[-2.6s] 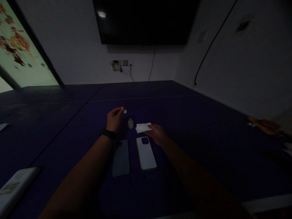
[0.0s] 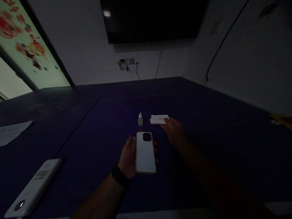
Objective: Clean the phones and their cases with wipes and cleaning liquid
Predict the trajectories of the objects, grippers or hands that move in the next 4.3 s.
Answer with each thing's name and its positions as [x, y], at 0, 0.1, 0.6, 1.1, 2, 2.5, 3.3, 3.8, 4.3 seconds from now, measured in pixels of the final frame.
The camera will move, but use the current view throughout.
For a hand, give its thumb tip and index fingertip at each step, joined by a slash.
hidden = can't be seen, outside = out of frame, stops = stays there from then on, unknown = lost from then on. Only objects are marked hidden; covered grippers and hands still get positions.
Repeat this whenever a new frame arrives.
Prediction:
phone case with printed back and white lining: [146, 153] [147, 155] [146, 156] [142, 152] [142, 148] stops
folded white wipe: [159, 119] [152, 122] [137, 138] [135, 148] [136, 162] [144, 129] [144, 148] [145, 150] [151, 126]
left hand: [133, 135]/[148, 134] [134, 136]/[149, 136] [134, 136]/[149, 135] [130, 136]/[148, 136] [128, 134]/[145, 135] [127, 134]/[142, 131] [125, 133]/[138, 130] [127, 134]/[143, 132] [125, 133]/[142, 131]
right hand: [163, 120]/[162, 118] [157, 124]/[155, 120] [142, 153]/[131, 148] [142, 163]/[131, 158] [143, 173]/[132, 166] [152, 136]/[143, 131] [151, 158]/[139, 157] [152, 157]/[141, 156] [159, 130]/[153, 132]

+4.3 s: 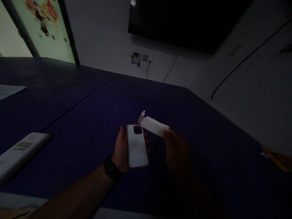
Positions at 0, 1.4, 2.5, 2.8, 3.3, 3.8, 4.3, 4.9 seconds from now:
phone case with printed back and white lining: [137, 146] [139, 151] [136, 146] [136, 143] [127, 135] [123, 137] [123, 136] [125, 139]
folded white wipe: [154, 126] [140, 135] [138, 138] [146, 132] [135, 144] [145, 134] [135, 138] [135, 143]
left hand: [124, 126]/[142, 129] [129, 127]/[149, 130] [124, 126]/[143, 129] [122, 123]/[139, 122] [111, 123]/[124, 114] [110, 144]/[120, 118] [111, 142]/[122, 120] [113, 146]/[127, 123]
right hand: [162, 133]/[154, 133] [143, 144]/[135, 140] [142, 147]/[134, 143] [153, 134]/[145, 130] [137, 154]/[131, 151] [152, 132]/[145, 133] [133, 149]/[128, 148] [134, 153]/[130, 156]

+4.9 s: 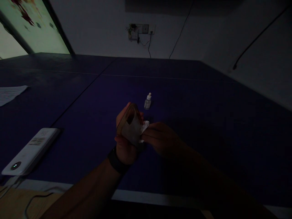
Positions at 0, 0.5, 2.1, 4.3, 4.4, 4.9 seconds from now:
phone case with printed back and white lining: [130, 126] [131, 126] [144, 139] [142, 131] [141, 128] [150, 137]
folded white wipe: [144, 128] [144, 134] [152, 119] [145, 141] [149, 131] [185, 104]
left hand: [116, 136]/[131, 108] [111, 134]/[133, 108] [147, 115]/[154, 129] [137, 112]/[148, 122] [134, 110]/[146, 115] [142, 116]/[158, 113]
right hand: [144, 139]/[140, 142] [144, 145]/[141, 147] [151, 128]/[147, 129] [145, 151]/[144, 156] [150, 139]/[148, 144] [193, 104]/[187, 107]

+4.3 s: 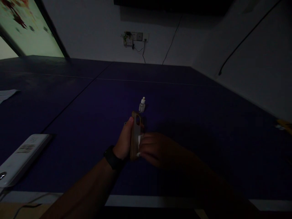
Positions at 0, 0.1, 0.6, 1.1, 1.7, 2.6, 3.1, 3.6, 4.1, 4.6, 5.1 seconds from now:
phone case with printed back and white lining: [136, 135] [135, 132] [144, 141] [139, 132] [142, 141] [143, 147] [143, 147] [143, 147] [140, 148] [134, 147] [137, 147]
folded white wipe: [139, 144] [143, 134] [175, 109] [164, 107] [148, 118] [147, 159] [147, 161] [145, 162] [172, 106] [144, 120] [146, 124]
left hand: [131, 116]/[142, 126] [128, 115]/[139, 119] [136, 120]/[151, 117] [152, 152]/[135, 114] [149, 143]/[149, 134] [148, 140]/[152, 127] [145, 139]/[153, 128] [146, 146]/[152, 142] [136, 120]/[156, 130] [139, 124]/[151, 138] [138, 124]/[150, 141]
right hand: [139, 155]/[138, 160] [143, 143]/[142, 147] [181, 109]/[177, 111] [169, 108]/[166, 110] [149, 129]/[142, 131] [150, 158]/[143, 166] [150, 159]/[143, 168] [148, 160]/[143, 167] [178, 108]/[173, 109] [146, 130]/[141, 128] [144, 134]/[144, 135]

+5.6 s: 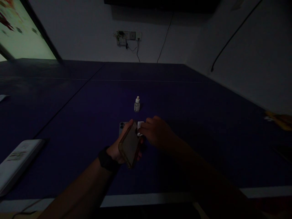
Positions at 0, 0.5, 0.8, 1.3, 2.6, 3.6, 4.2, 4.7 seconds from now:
phone case with printed back and white lining: [130, 145] [128, 144] [132, 137] [142, 140] [138, 141] [131, 139] [131, 131] [132, 137]
folded white wipe: [140, 127] [141, 131] [151, 113] [153, 112] [138, 118] [132, 130] [129, 137] [135, 123]
left hand: [130, 121]/[143, 133] [128, 120]/[142, 130] [130, 116]/[135, 122] [130, 119]/[141, 119] [128, 119]/[141, 118] [122, 118]/[136, 114] stops
right hand: [140, 131]/[141, 133] [142, 130]/[141, 132] [156, 110]/[154, 112] [159, 108]/[156, 111] [141, 128]/[131, 123] [138, 141]/[127, 138] [134, 147]/[124, 143] [137, 136]/[127, 130]

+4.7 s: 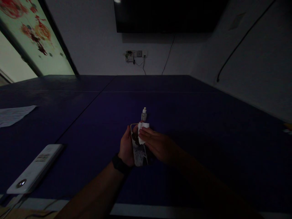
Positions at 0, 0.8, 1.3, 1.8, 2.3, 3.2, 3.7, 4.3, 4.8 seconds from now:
phone case with printed back and white lining: [140, 146] [138, 143] [138, 146] [140, 145] [134, 141] [135, 138] [133, 140] [131, 137] [132, 138]
folded white wipe: [143, 132] [146, 131] [142, 134] [146, 132] [141, 140] [134, 153] [143, 143] [139, 145] [145, 140]
left hand: [132, 125]/[144, 122] [128, 123]/[141, 119] [130, 125]/[143, 121] [130, 125]/[143, 121] [123, 124]/[135, 119] [124, 125]/[135, 120] [122, 124]/[134, 119] [120, 123]/[131, 117] [120, 123]/[130, 117]
right hand: [144, 145]/[135, 138] [149, 142]/[138, 135] [148, 146]/[138, 141] [147, 146]/[139, 142] [145, 152]/[136, 147] [141, 164]/[131, 161] [149, 154]/[138, 152] [146, 155]/[136, 152] [146, 151]/[136, 148]

